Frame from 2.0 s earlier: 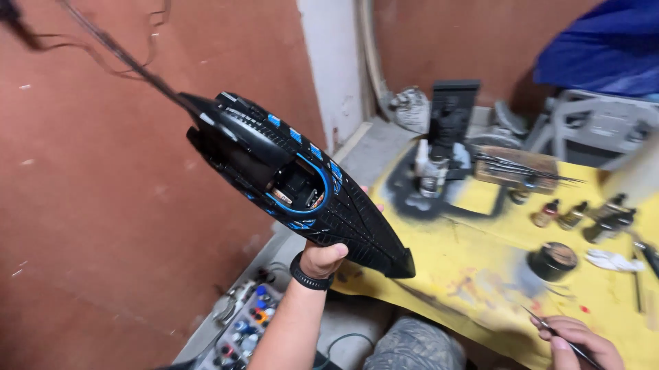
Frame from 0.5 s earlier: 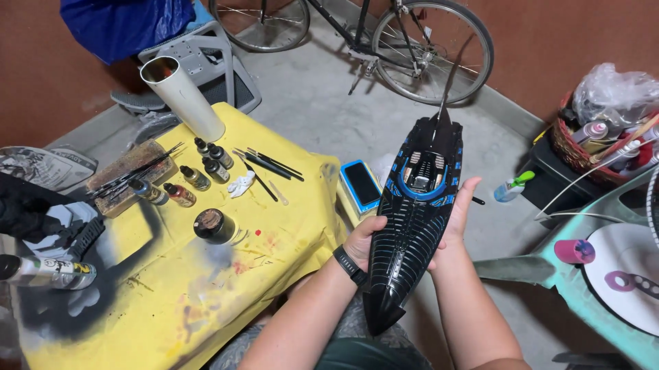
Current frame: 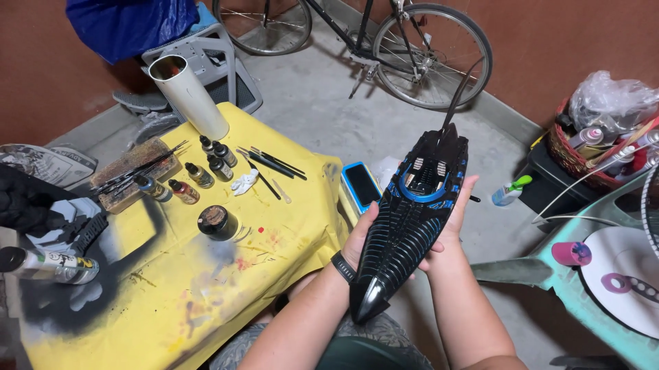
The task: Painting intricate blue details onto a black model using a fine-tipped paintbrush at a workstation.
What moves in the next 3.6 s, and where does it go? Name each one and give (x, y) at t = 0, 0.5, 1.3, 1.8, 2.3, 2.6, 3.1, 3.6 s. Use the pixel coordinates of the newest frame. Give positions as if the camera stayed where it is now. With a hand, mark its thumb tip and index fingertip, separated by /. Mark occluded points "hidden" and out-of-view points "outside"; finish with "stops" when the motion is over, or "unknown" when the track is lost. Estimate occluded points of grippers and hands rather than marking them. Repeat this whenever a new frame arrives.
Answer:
black and blue model Batmobile: (415, 209) (415, 202) (424, 206) (419, 209) (410, 210) (415, 218) (414, 221) (388, 215)
fine-tipped black paintbrush: (473, 197) hidden hidden hidden hidden hidden hidden (447, 201)
left hand: (378, 202)/(424, 220) (360, 203)/(404, 214) (370, 217)/(415, 221) (365, 217)/(413, 226) (355, 220)/(407, 226) (368, 233)/(415, 240) (389, 262)/(402, 227) (372, 272)/(369, 215)
right hand: (482, 180)/(433, 156) (486, 183)/(455, 156) (486, 183)/(448, 147) (485, 180)/(436, 144) (473, 177)/(420, 142) (473, 181)/(406, 137) (469, 182)/(389, 134) (447, 177)/(399, 157)

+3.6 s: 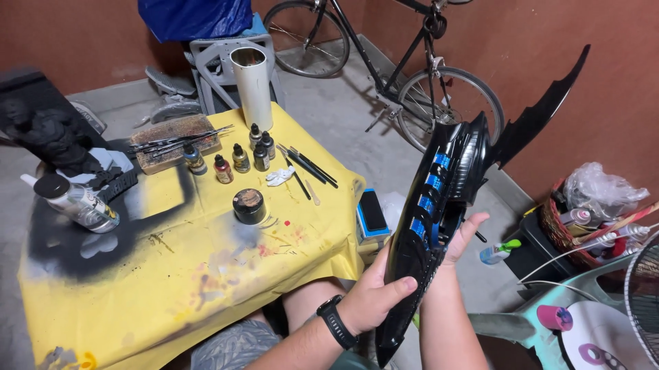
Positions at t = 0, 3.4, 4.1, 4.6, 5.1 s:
black and blue model Batmobile: (427, 234) outside outside outside (137, 351)
fine-tipped black paintbrush: (479, 235) hidden (354, 229) (307, 184) (279, 179)
left hand: (416, 279)/(413, 230) outside outside outside outside/(164, 368)

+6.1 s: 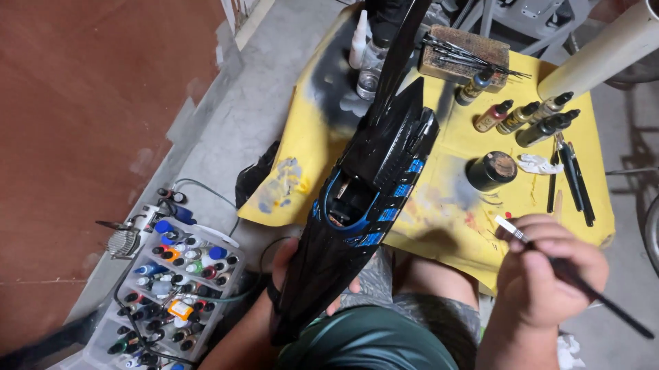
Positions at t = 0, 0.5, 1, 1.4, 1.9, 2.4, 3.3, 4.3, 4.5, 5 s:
black and blue model Batmobile: (351, 216) (381, 244) (399, 262) (404, 259) (386, 239) (386, 240) (402, 255) (404, 267) stops
fine-tipped black paintbrush: (571, 275) (558, 343) outside (591, 365) (564, 224) (549, 217) (569, 365) (586, 362) (584, 358) (577, 336)
left hand: (292, 239)/(360, 254) (317, 261)/(395, 285) (335, 275)/(410, 304) (334, 274)/(409, 302) (322, 265)/(395, 291) (322, 265)/(394, 290) (333, 271)/(405, 300) (330, 280)/(400, 311) (329, 283)/(397, 305) (326, 295)/(393, 305)
right hand: (527, 251)/(542, 246) (502, 325)/(502, 313) (504, 339)/(503, 330) (520, 327)/(517, 316) (532, 201)/(532, 197) (519, 198)/(517, 193) (491, 322)/(492, 316) (514, 331)/(516, 325) (517, 330)/(517, 322) (522, 317)/(522, 310)

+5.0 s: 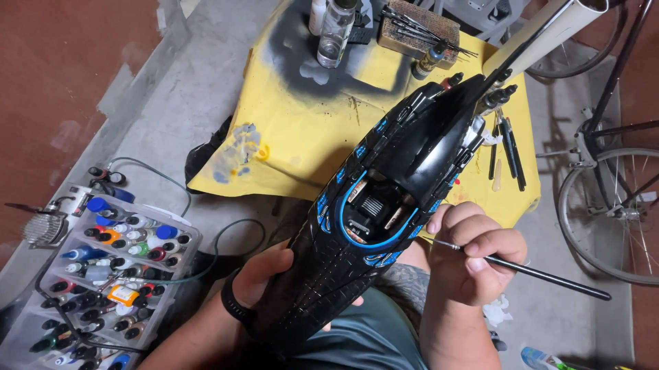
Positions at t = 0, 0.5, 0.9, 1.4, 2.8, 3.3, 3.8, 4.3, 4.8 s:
fine-tipped black paintbrush: (517, 268) (517, 283) (515, 285) stops
left hand: (290, 254)/(356, 264) (292, 257)/(356, 267) (291, 258)/(355, 260) (290, 256)/(353, 262) (291, 256)/(351, 258) (290, 254)/(352, 260) (289, 250)/(353, 258) (287, 248)/(354, 264) (288, 236)/(353, 260)
right hand: (472, 258)/(472, 253) (464, 263)/(466, 257) (461, 264)/(461, 258) (458, 262)/(459, 257) stops

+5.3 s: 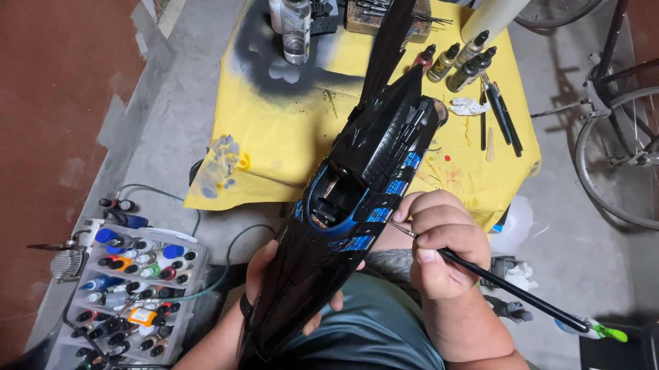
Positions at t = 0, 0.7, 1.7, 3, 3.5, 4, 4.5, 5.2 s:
black and blue model Batmobile: (343, 211) (342, 211) (343, 210) (332, 207) stops
fine-tipped black paintbrush: (487, 275) (480, 276) (478, 276) (483, 266) (483, 263) (477, 265) (473, 267) (469, 265)
right hand: (422, 249)/(422, 243) (418, 246)/(417, 241) (416, 243)/(414, 240) (416, 237)/(411, 234) (416, 232)/(409, 227) (409, 230)/(405, 226) stops

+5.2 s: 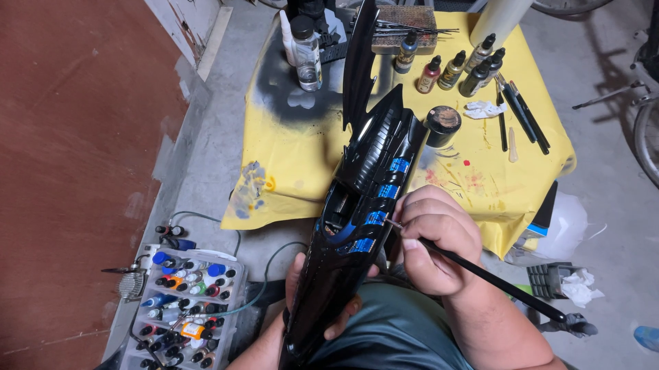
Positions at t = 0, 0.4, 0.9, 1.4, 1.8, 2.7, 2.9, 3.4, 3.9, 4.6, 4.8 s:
fine-tipped black paintbrush: (475, 268) (474, 267) (474, 267) (477, 268) (477, 267) (484, 258) (497, 247) (501, 254) (499, 259) (492, 260) (492, 261)
right hand: (408, 237)/(406, 235) (409, 236)/(406, 234) (410, 236)/(408, 234) (411, 235)/(410, 235) (412, 236)/(409, 236) (418, 232)/(413, 231) (429, 234)/(426, 233) (435, 241)/(435, 237) (430, 241)/(431, 237) stops

